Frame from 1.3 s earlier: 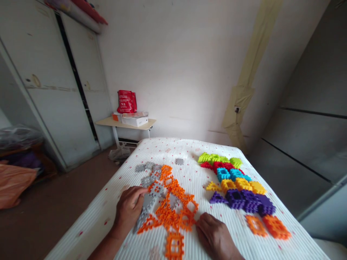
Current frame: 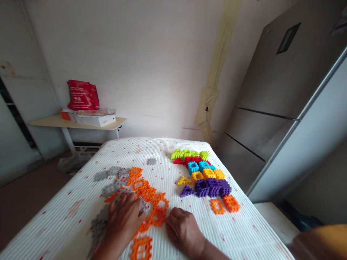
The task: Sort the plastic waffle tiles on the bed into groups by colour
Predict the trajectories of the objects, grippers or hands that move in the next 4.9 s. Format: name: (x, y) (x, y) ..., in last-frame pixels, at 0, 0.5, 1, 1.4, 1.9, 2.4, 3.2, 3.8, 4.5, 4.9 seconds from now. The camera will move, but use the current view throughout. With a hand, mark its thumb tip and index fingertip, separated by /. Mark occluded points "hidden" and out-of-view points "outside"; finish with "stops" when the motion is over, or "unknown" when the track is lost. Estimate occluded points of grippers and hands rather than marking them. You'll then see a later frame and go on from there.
solid grey square tile: (152, 162) (152, 162) (152, 162) (152, 162) (152, 162) (154, 163) (165, 162) stops
solid grey square tile: (142, 207) (143, 204) (150, 184) (154, 174) (154, 160) (154, 161) (165, 160) stops
grey four-hole square tile: hidden hidden hidden hidden hidden hidden hidden (118, 171) (123, 171) (151, 165)
left hand: (141, 210)/(140, 210) (138, 202)/(138, 208) unknown

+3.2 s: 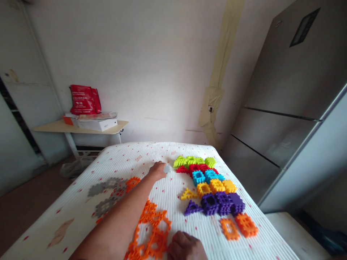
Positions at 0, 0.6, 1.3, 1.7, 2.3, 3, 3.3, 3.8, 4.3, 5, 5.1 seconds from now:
grey four-hole square tile: hidden (116, 183) (121, 183) (151, 176) (166, 179) stops
left hand: (167, 171)/(166, 166) (150, 174)/(149, 170) (118, 190)/(125, 179) (147, 181)/(153, 171) (168, 182)/(167, 177) (164, 173)/(162, 169) unknown

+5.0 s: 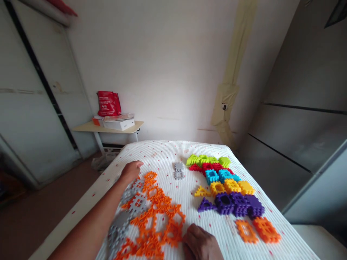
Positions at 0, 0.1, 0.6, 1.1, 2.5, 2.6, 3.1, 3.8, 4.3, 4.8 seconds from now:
grey four-hole square tile: (132, 176) (132, 176) (132, 178) (148, 183) (178, 173) stops
left hand: (144, 166)/(143, 164) (131, 168)/(130, 166) (128, 181)/(134, 177) (150, 182)/(154, 179) (177, 177)/(178, 171) (180, 175)/(179, 171) (180, 176)/(179, 172) (167, 182)/(170, 175) (81, 204)/(84, 203) (85, 204)/(87, 202)
right hand: (189, 242)/(187, 250) (189, 242)/(187, 250) (188, 241)/(187, 250) (175, 221)/(170, 224) (181, 238)/(183, 249) (181, 237)/(183, 248) (181, 238)/(183, 249) (182, 239)/(182, 249) (132, 203)/(131, 200) (115, 185)/(117, 183)

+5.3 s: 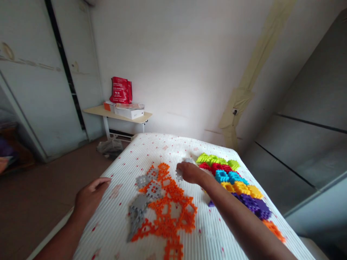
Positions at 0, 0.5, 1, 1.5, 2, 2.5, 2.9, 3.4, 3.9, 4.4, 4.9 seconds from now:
solid grey square tile: (179, 175) (188, 188) (190, 180) (188, 161) stops
grey four-hole square tile: (152, 173) (152, 173) (152, 173) (152, 173) (152, 173) (152, 173) (152, 173) (151, 171) (189, 167) stops
orange square frame tile: (187, 220) (187, 220) (187, 220) (187, 220) (187, 220) (187, 220) (192, 237) (195, 235) stops
left hand: (107, 183)/(108, 181) (107, 184)/(108, 182) (107, 184)/(108, 183) (107, 183)/(109, 182) (107, 184)/(109, 183) (120, 184)/(123, 179) (147, 178)/(157, 170) (145, 174)/(154, 166) (185, 171)/(190, 164) (191, 172)/(191, 169) (189, 173)/(191, 169)
right hand: (184, 173)/(178, 173) (194, 185)/(195, 177) (190, 185)/(194, 178) (187, 163)/(190, 160) (187, 164)/(190, 160) (176, 186)/(176, 184) (197, 229)/(190, 232) (211, 231)/(206, 233) (210, 224)/(206, 228) stops

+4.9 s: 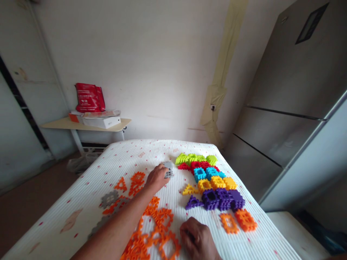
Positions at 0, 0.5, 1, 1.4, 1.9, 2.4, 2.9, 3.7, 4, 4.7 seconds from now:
grey four-hole square tile: (109, 199) (109, 199) (105, 202) (104, 204) (169, 171) (167, 172) stops
solid grey square tile: (103, 225) (103, 225) (103, 225) (103, 225) (103, 225) (103, 225) (103, 225) (99, 227) (100, 227) (125, 226)
left hand: (167, 178)/(169, 173) (84, 198)/(91, 193) (66, 208)/(75, 204) (68, 208)/(75, 205) (69, 207)/(76, 205) (68, 208)/(76, 206) (69, 209)/(75, 206) (99, 232)/(89, 236) (101, 237)/(94, 235) (114, 238)/(128, 212)
right hand: (184, 233)/(181, 238) (176, 234)/(172, 239) (98, 206)/(112, 194) (89, 210)/(109, 194) (168, 171)/(174, 170) (166, 174)/(171, 171) (164, 174)/(170, 171) (161, 185)/(164, 178) (164, 205)/(164, 202) (133, 238)/(127, 216)

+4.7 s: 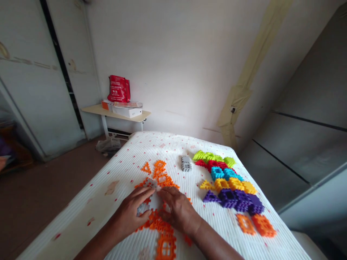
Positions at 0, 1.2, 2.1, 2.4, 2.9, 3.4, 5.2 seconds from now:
solid grey square tile: (155, 201) (185, 157) stops
grey four-hole square tile: (150, 185) (150, 185) (150, 185) (151, 188) (155, 183) (160, 186) hidden
small orange tile: hidden hidden hidden (159, 189) (167, 184) (170, 187) hidden
left hand: (145, 208)/(156, 191) (132, 189)/(134, 183) (142, 190)/(145, 182) (140, 192)/(152, 176) (150, 190)/(155, 175) (148, 194)/(159, 179) (137, 184)/(144, 179)
right hand: (161, 212)/(157, 193) (185, 160)/(189, 157) (172, 165)/(174, 164) (163, 190)/(163, 189) (166, 188)/(163, 182) (164, 190)/(164, 181) unknown

